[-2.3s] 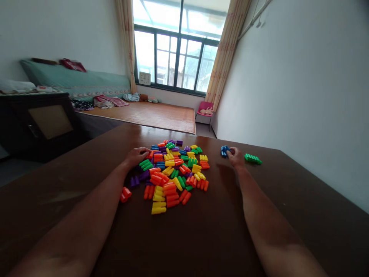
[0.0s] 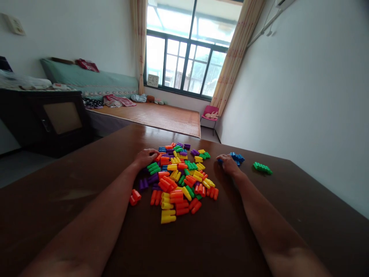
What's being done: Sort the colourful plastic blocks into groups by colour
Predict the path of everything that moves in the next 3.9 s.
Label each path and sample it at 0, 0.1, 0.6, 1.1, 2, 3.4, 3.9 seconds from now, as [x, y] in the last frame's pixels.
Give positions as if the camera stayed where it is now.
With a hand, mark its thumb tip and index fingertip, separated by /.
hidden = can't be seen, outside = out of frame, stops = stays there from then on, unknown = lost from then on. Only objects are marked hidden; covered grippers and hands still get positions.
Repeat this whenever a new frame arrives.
blue plastic block: [220, 162] [222, 160] [230, 160] stops
blue plastic block: [164, 168] [164, 168] [164, 168] [164, 168] [169, 165] [229, 146] [244, 165]
right hand: [225, 162]/[217, 158] [228, 162]/[220, 157] [220, 161]/[216, 159] [221, 158]/[217, 154] [166, 169]/[168, 163] [230, 147]/[229, 147] [248, 164]/[250, 167]

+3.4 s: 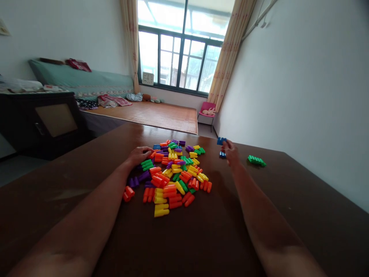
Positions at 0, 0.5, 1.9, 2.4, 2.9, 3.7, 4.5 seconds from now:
blue plastic block: [221, 141] [238, 159] [235, 161] [235, 161] [235, 161] [235, 161] hidden
blue plastic block: [156, 147] [156, 147] [154, 148] [180, 143] [225, 151] [224, 151] hidden
blue plastic block: hidden hidden hidden hidden [179, 150] [178, 149] [215, 148]
right hand: [223, 142]/[222, 142] [242, 158]/[244, 160] [155, 151]/[153, 147] [183, 144]/[185, 140] [226, 151]/[229, 152] [182, 148]/[179, 147] [218, 146]/[220, 146]

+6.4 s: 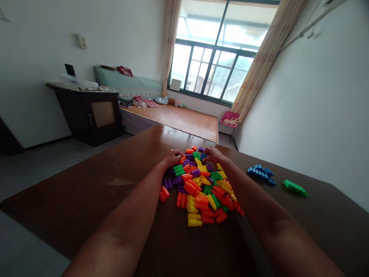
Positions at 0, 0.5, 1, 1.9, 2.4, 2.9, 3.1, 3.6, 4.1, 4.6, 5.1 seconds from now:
blue plastic block: [203, 157] [253, 161] [259, 183] [253, 160] [254, 160] [251, 166] stops
orange plastic block: [164, 194] [164, 194] [164, 194] [164, 194] [164, 194] [164, 194] [166, 196] [175, 184] stops
left hand: [181, 157]/[183, 157] [181, 155]/[182, 156] [182, 156]/[183, 156] [182, 156]/[183, 156] [182, 156]/[182, 156] [180, 149]/[181, 148] [178, 147]/[179, 147] [201, 165]/[200, 164] [199, 163]/[197, 159] [197, 163]/[201, 161] [184, 147]/[187, 145]
right hand: [205, 160]/[204, 154] [256, 161]/[257, 161] [260, 181]/[262, 182] [253, 164]/[252, 159] [250, 160]/[251, 162] [188, 194]/[178, 191] [171, 203]/[162, 197] [219, 197]/[218, 179] [220, 189]/[218, 178] [238, 182]/[235, 177] [236, 183]/[232, 177]

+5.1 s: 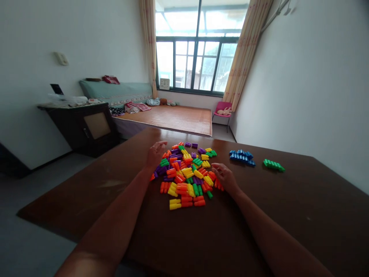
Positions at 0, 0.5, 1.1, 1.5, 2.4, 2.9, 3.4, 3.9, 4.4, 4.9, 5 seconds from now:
green plastic block: [198, 162] [197, 161] [267, 171] [276, 170] [270, 168] stops
green plastic block: hidden hidden hidden hidden [193, 167] [189, 167] [261, 163] [280, 173] [279, 169] [281, 170] [281, 170]
left hand: [164, 146]/[167, 144] [161, 152]/[163, 150] [152, 148]/[153, 144] [148, 148]/[150, 143] [170, 157]/[171, 157] stops
right hand: [213, 169]/[212, 166] [197, 163]/[197, 159] [265, 172]/[265, 168] [277, 176]/[272, 171] [237, 166]/[233, 164] [190, 169]/[192, 167] [259, 164]/[261, 165] [283, 175]/[284, 174] [274, 168]/[272, 163] [209, 179]/[204, 173] [207, 177]/[203, 171]

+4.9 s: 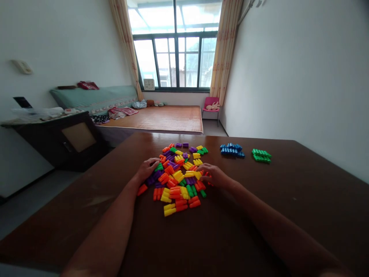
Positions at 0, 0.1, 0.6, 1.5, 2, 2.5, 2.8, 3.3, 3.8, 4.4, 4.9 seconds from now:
green plastic block: [191, 190] [191, 190] [193, 178] [195, 177] [244, 167] [260, 158] stops
right hand: [201, 179]/[196, 173] [200, 177]/[195, 171] [202, 174]/[200, 167] [198, 181]/[194, 175] [248, 172]/[240, 160] [257, 162]/[259, 157] [258, 159]/[259, 154] [263, 158]/[262, 155] [260, 157]/[259, 153] [189, 187]/[183, 184] [182, 177]/[181, 176]

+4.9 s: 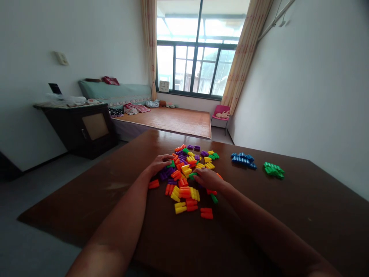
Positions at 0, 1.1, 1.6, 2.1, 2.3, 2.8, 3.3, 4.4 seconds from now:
green plastic block: [192, 177] [279, 178] [284, 175] [283, 176] [283, 176] [283, 176] [283, 176] hidden
green plastic block: [171, 164] [171, 164] [171, 164] [171, 162] [175, 162] [190, 164] [307, 179] [289, 171]
left hand: [174, 162]/[175, 159] [175, 159]/[174, 158] [175, 158]/[175, 157] [171, 167]/[174, 159] [175, 163]/[176, 158] [177, 159]/[177, 156] [167, 157]/[166, 157] [168, 158]/[167, 158]
right hand: [195, 177]/[193, 175] [273, 180]/[278, 181] [290, 174]/[289, 175] [295, 174]/[293, 166] [246, 162]/[242, 156] [194, 162]/[193, 161] [310, 179]/[311, 181] [264, 153]/[262, 150]

